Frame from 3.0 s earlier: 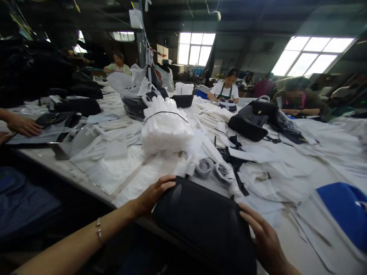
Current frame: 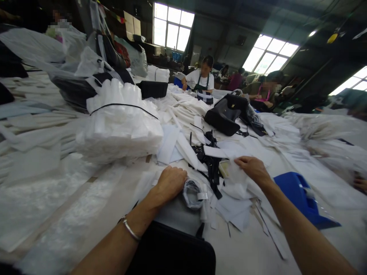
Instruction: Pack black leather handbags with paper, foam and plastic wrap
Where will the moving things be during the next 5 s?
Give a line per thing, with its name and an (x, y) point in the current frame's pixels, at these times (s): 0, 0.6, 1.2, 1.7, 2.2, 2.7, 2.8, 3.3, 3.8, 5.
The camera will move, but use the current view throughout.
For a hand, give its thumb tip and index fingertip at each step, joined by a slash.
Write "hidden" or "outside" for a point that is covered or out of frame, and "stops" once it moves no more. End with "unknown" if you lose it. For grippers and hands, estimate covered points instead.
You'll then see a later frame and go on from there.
black leather handbag: (175, 233) (155, 266) (155, 266) (171, 244) (175, 235) (174, 232) (173, 234) (177, 240) (174, 242) (177, 229)
translucent plastic wrap strip: (235, 176) (213, 173) (202, 204) (235, 206) (224, 198) (212, 191) (214, 191) (224, 199) (219, 196) (214, 185)
left hand: (186, 177)/(183, 181) (208, 198)/(210, 181) (205, 198)/(195, 202) (187, 174)/(185, 177) (188, 176)/(178, 186) (183, 183)/(183, 183) (183, 182)/(184, 183) (192, 191)/(184, 181) (183, 182)/(184, 185) (198, 192)/(182, 184)
right hand: (236, 159)/(236, 162) (211, 168)/(217, 153) (228, 207)/(228, 180) (236, 199)/(235, 209) (217, 186)/(216, 185) (209, 181)/(207, 187) (212, 179)/(210, 183) (216, 190)/(214, 195) (212, 190)/(210, 195) (206, 182)/(203, 187)

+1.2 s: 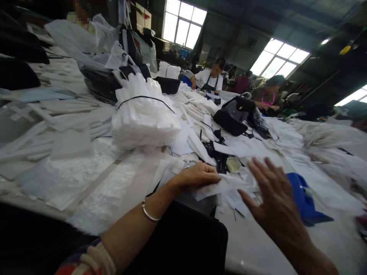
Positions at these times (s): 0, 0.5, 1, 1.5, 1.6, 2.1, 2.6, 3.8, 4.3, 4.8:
black leather handbag: (186, 225) (190, 218) (194, 211) (189, 211) (188, 213) (193, 217) (190, 218) (192, 209) (193, 210) (188, 203)
translucent plastic wrap strip: (221, 186) (241, 196) (232, 188) (221, 181) (224, 181) (233, 188) (231, 183) (224, 176) hidden hidden
left hand: (224, 180)/(214, 184) (202, 164)/(199, 167) (204, 165)/(195, 173) (196, 172)/(196, 173) (196, 171)/(196, 173) (205, 180)/(197, 171) (197, 171)/(198, 174) (210, 180)/(194, 173) (213, 188)/(200, 170) (212, 191)/(199, 175)
right hand: (243, 189)/(248, 165) (243, 190)/(240, 199) (226, 178)/(224, 177) (218, 173)/(216, 179) (223, 170)/(220, 174) (226, 180)/(223, 185) (225, 178)/(222, 183) (218, 173)/(214, 177) unknown

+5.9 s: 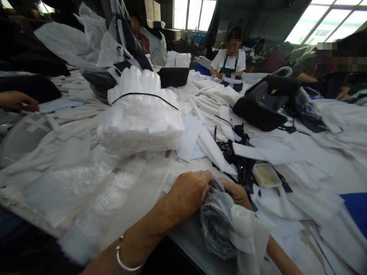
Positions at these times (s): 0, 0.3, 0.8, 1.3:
black leather handbag: (189, 248) (191, 248) (183, 244) (182, 244)
left hand: (208, 185)/(210, 187) (202, 178)/(207, 179) (205, 180)/(201, 179) (203, 179)/(201, 176)
right hand: (215, 192)/(211, 193) (216, 196)/(219, 200) (212, 193)/(205, 189) unknown

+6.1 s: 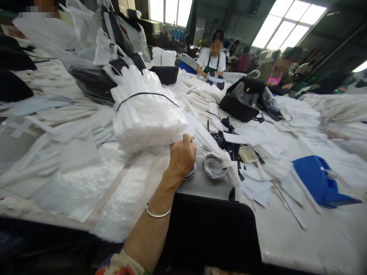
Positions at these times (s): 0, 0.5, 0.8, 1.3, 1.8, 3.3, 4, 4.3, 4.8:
black leather handbag: (209, 214) (209, 214) (209, 214) (209, 214) (209, 214) (208, 219) (222, 209) (212, 215) (213, 214)
translucent plastic wrap strip: (191, 134) (196, 148) (209, 167) (217, 201) (212, 208) (205, 211) (215, 246) (214, 254) (209, 253)
left hand: (192, 143)/(193, 142) (192, 140)/(192, 142) (213, 157)/(209, 160) (227, 196)/(223, 194) (227, 171)/(225, 169) (194, 251)/(211, 234) (201, 223)/(222, 213) (196, 240)/(216, 229) (197, 251)/(213, 227)

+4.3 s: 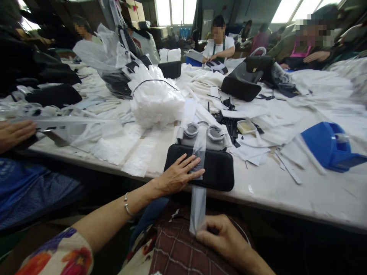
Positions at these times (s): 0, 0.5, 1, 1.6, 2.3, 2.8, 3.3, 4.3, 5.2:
black leather handbag: (200, 160) (197, 155) (195, 156) (197, 160) (199, 159) (199, 160) (193, 153) (196, 155) (197, 158)
translucent plastic wrap strip: (198, 180) (196, 182) (195, 178) (199, 183) (198, 181) (199, 179) (197, 165) (195, 182) (198, 172)
left hand: (189, 179)/(204, 171) (189, 183)/(198, 164) (188, 181)/(199, 163) (191, 181)/(201, 174) (190, 184)/(200, 184) (197, 183)/(198, 182) (198, 183)/(199, 183) (194, 178)/(196, 181) (195, 174)/(199, 174)
right hand: (199, 240)/(204, 252) (205, 177)/(196, 170) (202, 182)/(195, 182) (202, 198)/(194, 194) (200, 202)/(189, 201) (202, 200)/(190, 196) (195, 160)/(188, 148) (196, 153)/(193, 143) (207, 179)/(195, 168)

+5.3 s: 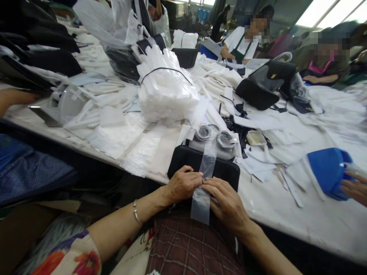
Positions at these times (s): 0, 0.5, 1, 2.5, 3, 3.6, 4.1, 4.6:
translucent plastic wrap strip: (204, 182) (209, 162) (209, 161) (210, 157) (211, 157) (209, 158) (208, 164) (209, 147)
small piece of clear tape: hidden hidden hidden hidden hidden (226, 177) (204, 157) hidden
left hand: (201, 183)/(203, 183) (206, 173)/(202, 174) (205, 172)/(206, 165) (207, 176)/(213, 170) (208, 175)/(216, 170) (208, 180)/(212, 171) (206, 178)/(211, 171) (206, 178)/(210, 174)
right hand: (212, 195)/(202, 186) (210, 170)/(210, 172) (210, 160)/(213, 165) (361, 176)/(364, 181) unknown

